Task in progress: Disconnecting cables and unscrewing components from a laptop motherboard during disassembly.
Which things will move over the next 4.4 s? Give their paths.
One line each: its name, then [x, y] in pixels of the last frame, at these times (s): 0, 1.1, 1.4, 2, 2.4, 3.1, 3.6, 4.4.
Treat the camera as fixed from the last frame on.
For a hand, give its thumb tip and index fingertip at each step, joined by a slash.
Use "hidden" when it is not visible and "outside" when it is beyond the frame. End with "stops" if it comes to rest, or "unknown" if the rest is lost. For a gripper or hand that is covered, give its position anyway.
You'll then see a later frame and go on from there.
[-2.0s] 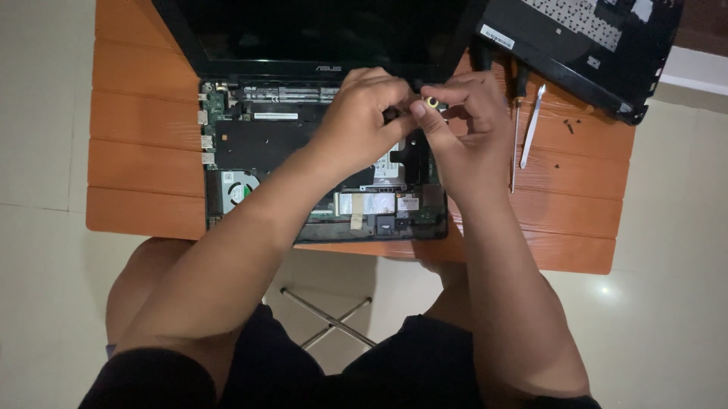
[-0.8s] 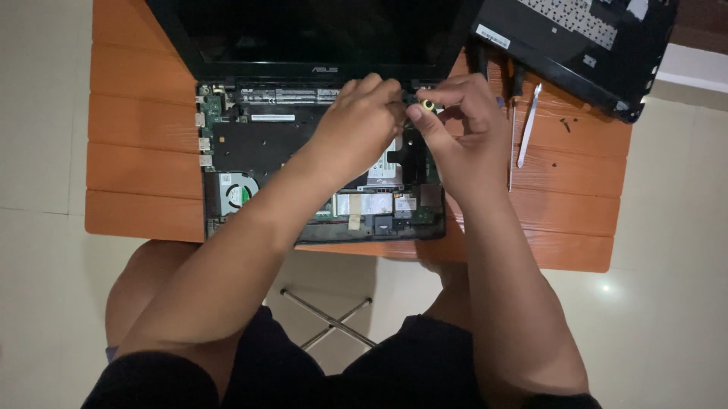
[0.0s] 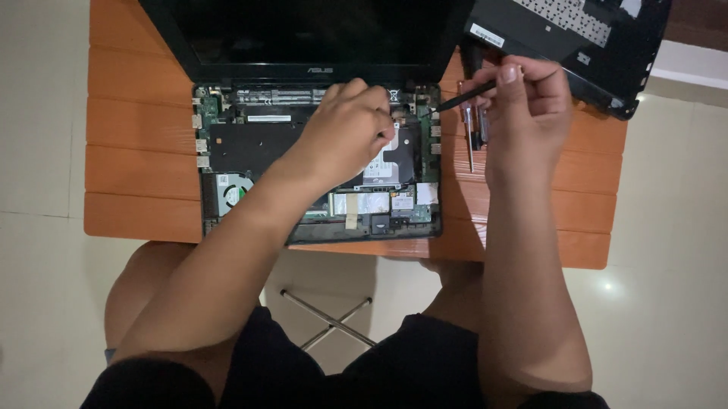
small black screwdriver with yellow cap: [472, 93] [398, 134] [575, 128] [578, 156] [618, 143] [492, 125] [471, 140] [471, 151]
left hand: [383, 142]/[386, 139] [360, 176]/[361, 140] [365, 166]/[367, 149] [367, 165]/[370, 152] [368, 167]/[371, 151] [379, 168]/[388, 110] [382, 191]/[389, 117] [139, 22]/[151, 20]
right hand: [509, 66]/[508, 68] [387, 142]/[394, 137] [556, 122]/[556, 115] [557, 168]/[560, 165] [600, 141]/[598, 135] [531, 82]/[499, 118] [461, 120]/[459, 172] [468, 110]/[457, 140]

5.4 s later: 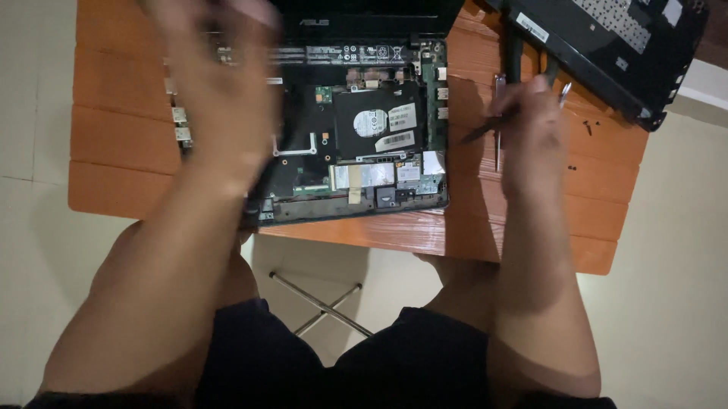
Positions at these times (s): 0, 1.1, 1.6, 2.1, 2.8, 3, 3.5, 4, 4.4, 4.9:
small black screwdriver with yellow cap: [491, 125] [450, 133] stops
long screwdriver with orange and black handle: [549, 75] [549, 75] [551, 103] [556, 95] [587, 102] [596, 105] [587, 121] [558, 92] [521, 94] [519, 106]
left hand: [249, 3]/outside [385, 163]/[391, 138] [383, 162]/[389, 138] [383, 164]/[388, 140] [384, 163]/[391, 138] [387, 164]/[392, 139] [388, 167]/[393, 141] [390, 165]/[399, 130] [389, 166]/[401, 138] [389, 166]/[399, 139]
right hand: [544, 82]/[498, 109] [535, 121]/[543, 119] [524, 128]/[528, 128] [531, 104]/[548, 79] [561, 109]/[564, 71] [573, 104]/[567, 78] [559, 118]/[564, 61] [502, 106]/[501, 101] [486, 105]/[481, 98] [493, 109]/[487, 96]

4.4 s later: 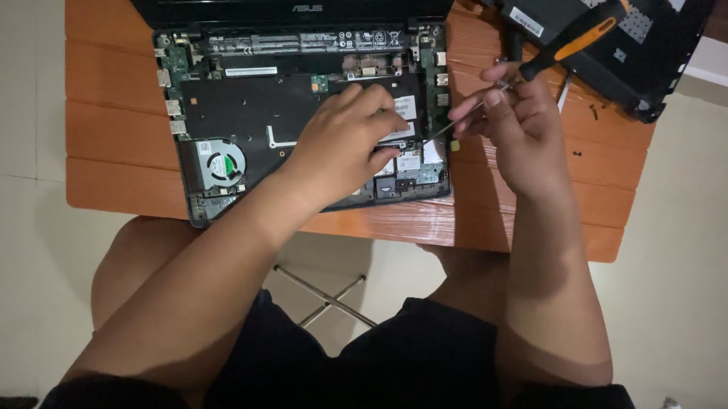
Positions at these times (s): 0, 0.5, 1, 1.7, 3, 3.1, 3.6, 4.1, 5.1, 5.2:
long screwdriver with orange and black handle: [526, 73] [533, 83] [530, 84] [483, 121] [474, 127] [474, 128] [473, 124] [604, 96] [546, 105] [545, 105]
left hand: [392, 155]/[404, 126] [392, 155]/[402, 128] [392, 156]/[402, 129] [442, 122]/[467, 83] [485, 144]/[473, 117] [484, 146]/[470, 117] [475, 144]/[471, 123] [400, 148]/[409, 121] [389, 167]/[401, 140] [388, 166]/[401, 138]
right hand: [490, 90]/[486, 84] [497, 95]/[492, 81] [495, 95]/[492, 81] [447, 135]/[445, 136] [496, 129]/[538, 100] [506, 129]/[532, 96] [517, 130]/[528, 78] [699, 88]/[651, 74] [601, 62]/[626, 34] [596, 63]/[608, 50]

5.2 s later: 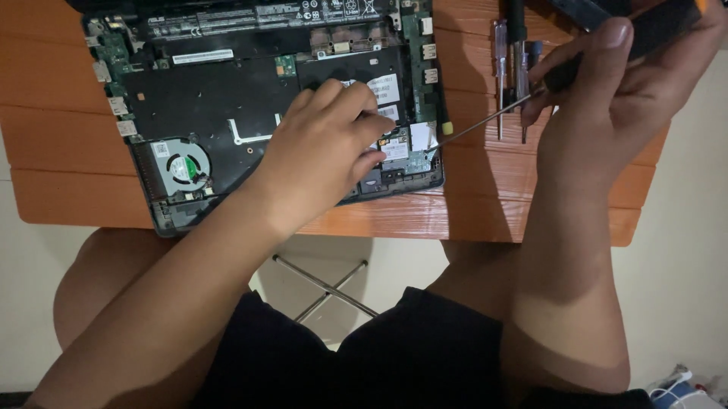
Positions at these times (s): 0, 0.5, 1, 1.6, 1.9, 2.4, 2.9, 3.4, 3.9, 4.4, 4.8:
small black screwdriver with yellow cap: [444, 105] [444, 105] [444, 105] [444, 105] [444, 105] [444, 105] [444, 105] [449, 88] [447, 101] [472, 97] [462, 117]
long screwdriver with orange and black handle: [552, 83] [613, 60] [548, 26] [470, 66] [467, 60] stops
left hand: [374, 158]/[387, 126] [370, 153]/[385, 99] [364, 145]/[371, 88] [362, 145]/[371, 90] [359, 141]/[368, 81] [316, 91]/[310, 89] [338, 112]/[334, 99] [341, 115]/[335, 98] [341, 115]/[337, 99] [366, 108]/[366, 60] [405, 132]/[404, 118]
right hand: [617, 28]/[634, 9] [717, 29]/[662, 41] [546, 35]/[568, 19] [464, 110]/[459, 57] [465, 114]/[450, 55] [474, 101]/[477, 98] [459, 124]/[455, 106] [452, 114]/[472, 106] [451, 122]/[460, 117] [479, 108]/[483, 96] [449, 115]/[459, 110]

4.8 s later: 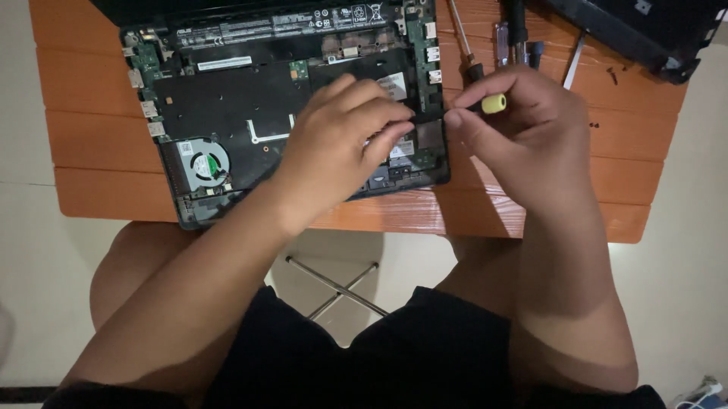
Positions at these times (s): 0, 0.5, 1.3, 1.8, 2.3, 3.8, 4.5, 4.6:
small black screwdriver with yellow cap: [461, 111] [484, 112] [477, 122] [463, 144] [464, 132] stops
left hand: [408, 128]/[408, 115] [399, 127]/[406, 98] [396, 136]/[405, 112] [434, 167]/[439, 141] [451, 149]/[458, 141] [458, 146]/[425, 144] [458, 144]/[433, 143] [454, 151]/[442, 139]
right hand: [450, 111]/[459, 106] [491, 101]/[482, 105] [480, 117]/[471, 120] [463, 150]/[442, 148] [462, 135]/[463, 133] [453, 144]/[471, 139] [450, 143]/[458, 144] [451, 141]/[466, 142]

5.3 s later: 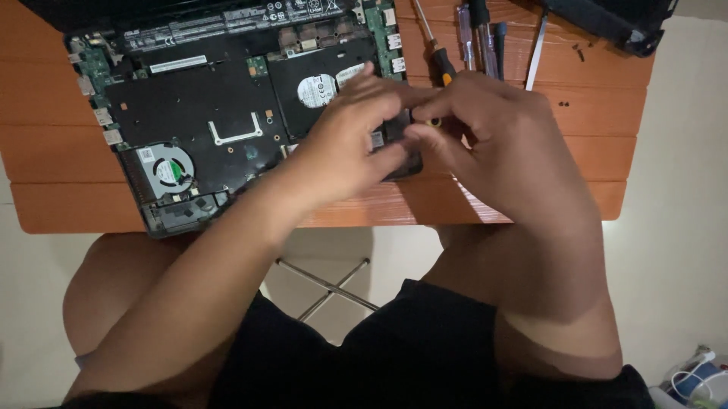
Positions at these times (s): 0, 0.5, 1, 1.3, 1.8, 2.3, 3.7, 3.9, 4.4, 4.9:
small black screwdriver with yellow cap: [427, 123] [407, 113] [414, 118] [413, 119] [413, 121] [402, 107] [376, 87] [374, 81] [370, 86] [369, 86]
left hand: [420, 143]/[431, 109] [421, 129]/[395, 123] [408, 130]/[386, 127] [414, 132]/[391, 127] [410, 148]/[399, 135] [415, 123]/[392, 121] [386, 87]/[368, 97] [384, 83]/[360, 99] [381, 83]/[358, 101] [376, 87]/[356, 96]
right hand: [411, 129]/[426, 127] [439, 137]/[446, 96] [396, 125]/[413, 112] [396, 124]/[419, 118] [397, 132]/[418, 119] [441, 133]/[438, 134] [410, 144]/[418, 144] [420, 143]/[421, 142] [600, 104]/[600, 133] [597, 103]/[588, 127]

